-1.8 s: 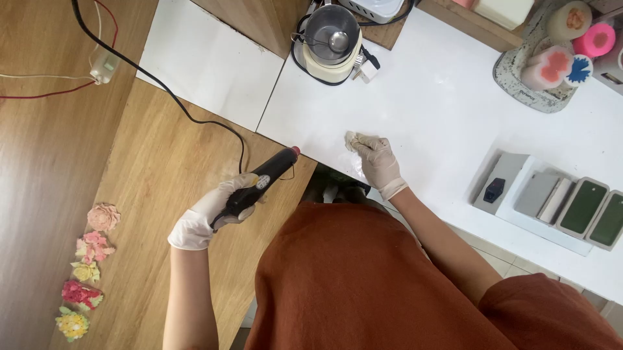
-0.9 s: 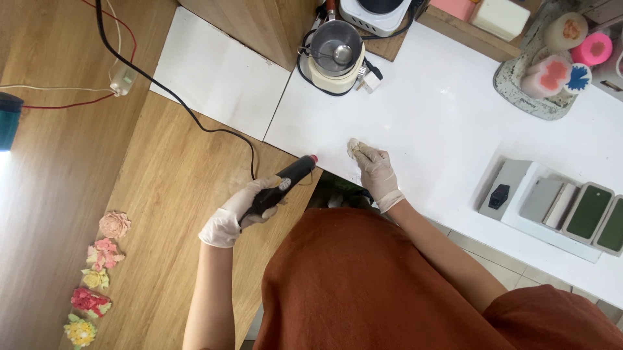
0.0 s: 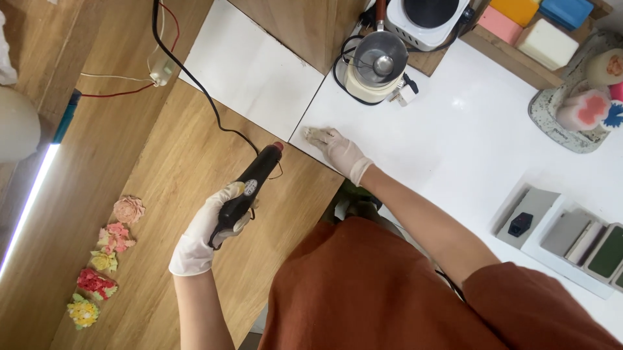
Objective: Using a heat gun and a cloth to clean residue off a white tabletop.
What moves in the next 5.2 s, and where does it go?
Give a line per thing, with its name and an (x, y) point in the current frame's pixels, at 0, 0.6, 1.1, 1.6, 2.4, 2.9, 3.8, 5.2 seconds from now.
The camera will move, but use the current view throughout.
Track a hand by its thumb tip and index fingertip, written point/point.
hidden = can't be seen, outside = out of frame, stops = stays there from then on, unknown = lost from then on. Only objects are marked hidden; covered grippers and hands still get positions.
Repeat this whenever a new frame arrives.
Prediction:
black heat gun with red nozzle: (249, 189) (277, 166) (305, 118) (306, 118) (313, 121) (312, 119) (297, 122) (258, 156)
small crumpled white cloth: (311, 134) (315, 131) (326, 140) (328, 138) (328, 140) (327, 138) (380, 124) (354, 115)
left hand: (237, 184)/(250, 200) (262, 164)/(278, 162) (294, 109)/(302, 115) (295, 109)/(304, 114) (303, 109)/(309, 124) (302, 108)/(310, 116) (284, 112)/(294, 123) (243, 151)/(256, 164)
right hand: (328, 150)/(306, 137) (342, 159)/(312, 129) (338, 171)/(328, 143) (338, 170)/(329, 143) (335, 167)/(327, 140) (336, 166)/(327, 141) (385, 152)/(382, 128) (355, 143)/(350, 115)

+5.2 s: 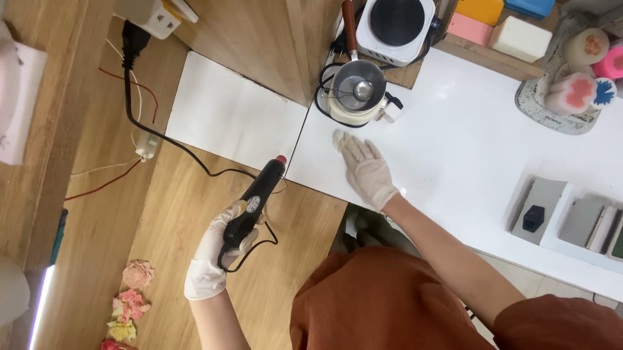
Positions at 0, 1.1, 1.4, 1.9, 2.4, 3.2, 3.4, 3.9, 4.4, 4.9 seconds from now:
black heat gun with red nozzle: (253, 204) (337, 205) (348, 207) (346, 231) (334, 239) (332, 225) (327, 221) (339, 216) (372, 216) (369, 212)
small crumpled white cloth: (340, 139) (422, 147) (394, 200) (437, 217) (438, 222) (433, 218) (393, 207) (407, 211) (467, 230) (443, 217)
left hand: (238, 202)/(252, 212) (324, 198)/(333, 222) (338, 200)/(342, 227) (338, 223)/(339, 250) (326, 230)/(330, 256) (327, 213)/(325, 242) (321, 210)/(320, 239) (334, 207)/(329, 234) (372, 205)/(361, 226) (368, 200)/(359, 225)
right hand: (347, 166)/(336, 139) (411, 177)/(414, 150) (406, 226)/(392, 206) (443, 231)/(440, 218) (443, 233)/(439, 221) (437, 242)/(434, 216) (401, 235)/(391, 202) (412, 239)/(407, 207) (458, 252)/(465, 229) (435, 242)/(445, 212)

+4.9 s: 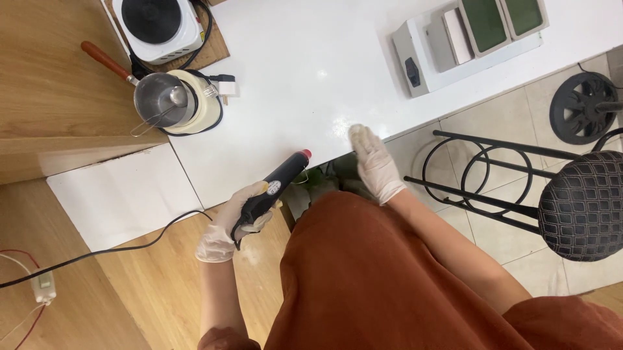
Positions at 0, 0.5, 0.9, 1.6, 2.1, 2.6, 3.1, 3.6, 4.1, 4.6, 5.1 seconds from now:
black heat gun with red nozzle: (273, 188) (256, 193) (254, 182) (242, 159) (247, 141) (249, 121) (222, 122) (216, 126) (217, 126) (218, 111) (235, 78)
small crumpled white cloth: (356, 132) (382, 128) (301, 153) (282, 125) (321, 89) (314, 96) (280, 48) (275, 45) (269, 76) (285, 64) (284, 113)
left hand: (262, 181)/(276, 204) (244, 187)/(257, 206) (237, 177)/(250, 194) (222, 156)/(240, 163) (227, 138)/(246, 145) (232, 117)/(259, 138) (203, 117)/(227, 140) (197, 120)/(221, 144) (194, 125)/(218, 135) (197, 109)/(226, 129) (212, 74)/(240, 92)
right hand: (369, 155)/(352, 127) (391, 150)/(366, 130) (318, 171)/(294, 147) (300, 141)/(276, 129) (335, 113)/(318, 86) (332, 119)/(316, 95) (292, 82)/(275, 49) (283, 78)/(272, 45) (287, 102)/(266, 76) (301, 87)/(286, 59) (305, 129)/(284, 109)

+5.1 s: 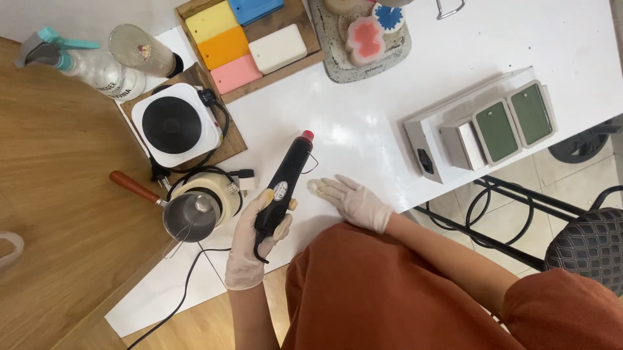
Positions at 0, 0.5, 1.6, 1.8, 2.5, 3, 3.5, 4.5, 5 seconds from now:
black heat gun with red nozzle: (282, 189) (306, 185) (349, 122) (356, 116) (368, 117) (357, 120) (317, 122) (297, 132) (316, 184)
small crumpled white cloth: (314, 186) (349, 170) (389, 215) (400, 215) (417, 197) (383, 156) (408, 82) (354, 142) (352, 169)
left hand: (263, 189)/(287, 200) (292, 191)/(314, 201) (324, 121)/(348, 128) (334, 109)/(359, 118) (351, 112)/(371, 122) (339, 115)/(362, 124) (292, 120)/(311, 142) (278, 130)/(298, 142) (286, 181)/(321, 182)
right hand: (336, 200)/(315, 183) (359, 193)/(348, 171) (394, 226)/(393, 220) (407, 227)/(403, 214) (425, 210)/(419, 198) (390, 180)/(383, 151) (368, 108)/(390, 87) (358, 175)/(351, 142) (359, 184)/(351, 169)

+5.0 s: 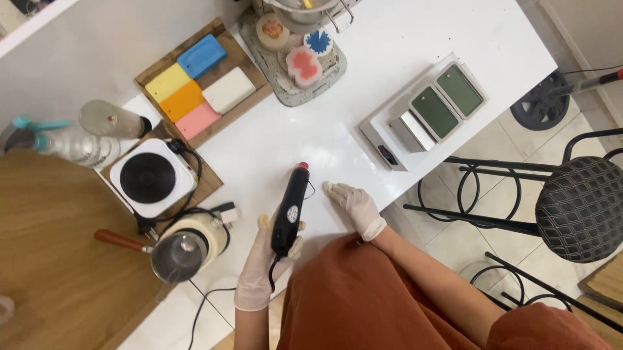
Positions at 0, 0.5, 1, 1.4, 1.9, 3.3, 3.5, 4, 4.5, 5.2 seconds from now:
black heat gun with red nozzle: (291, 211) (315, 250) (339, 257) (336, 262) (344, 260) (345, 211) (324, 205) (314, 243) (311, 253) (306, 259)
small crumpled white cloth: (329, 188) (373, 201) (393, 202) (392, 186) (402, 180) (398, 172) (391, 185) (336, 155) (345, 187) (338, 190)
left hand: (262, 215)/(296, 207) (303, 261)/(320, 257) (319, 262)/(338, 248) (324, 268)/(339, 269) (331, 265)/(345, 268) (332, 214)/(343, 214) (310, 209)/(327, 207) (293, 255)/(313, 249) (293, 265)/(315, 269) (286, 272)/(309, 269)
right hand: (340, 200)/(328, 188) (387, 211)/(384, 201) (401, 212)/(396, 202) (397, 194)/(394, 185) (404, 182)/(398, 181) (402, 180)/(396, 173) (402, 193)/(388, 185) (340, 164)/(333, 152) (352, 196)/(337, 188) (342, 201)/(336, 188)

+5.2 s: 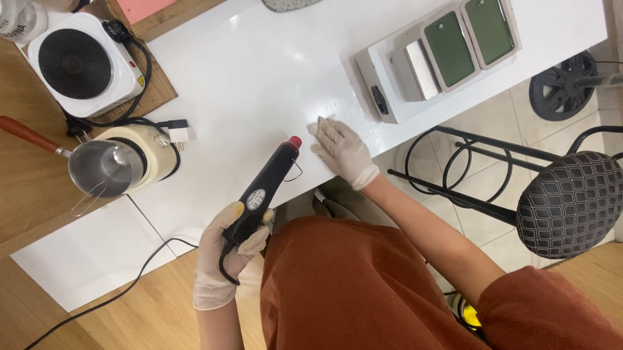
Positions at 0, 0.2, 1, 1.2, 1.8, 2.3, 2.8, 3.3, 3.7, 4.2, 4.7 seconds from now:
black heat gun with red nozzle: (260, 193) (256, 194) (253, 196) (244, 196) (255, 184) (258, 180) (268, 179) (307, 173) (350, 176) (363, 173) (354, 152)
small crumpled white cloth: (317, 127) (314, 125) (323, 154) (289, 94) (315, 78) (305, 88) (319, 62) (357, 160) (361, 171) (361, 168) (354, 161)
left hand: (232, 203)/(261, 205) (230, 203)/(259, 207) (228, 207)/(257, 214) (216, 209)/(245, 208) (227, 194)/(253, 197) (231, 191)/(261, 196) (241, 189)/(269, 193) (285, 174)/(302, 183) (337, 171)/(346, 182) (352, 165)/(360, 175) (345, 143)/(353, 151)
right hand: (320, 141)/(316, 124) (323, 124)/(321, 115) (324, 184)/(320, 155) (289, 121)/(283, 90) (308, 114)/(309, 80) (307, 121)/(304, 92) (309, 91)/(312, 56) (353, 186)/(352, 157) (347, 195)/(351, 168) (344, 194)/(347, 170) (351, 193)/(352, 162)

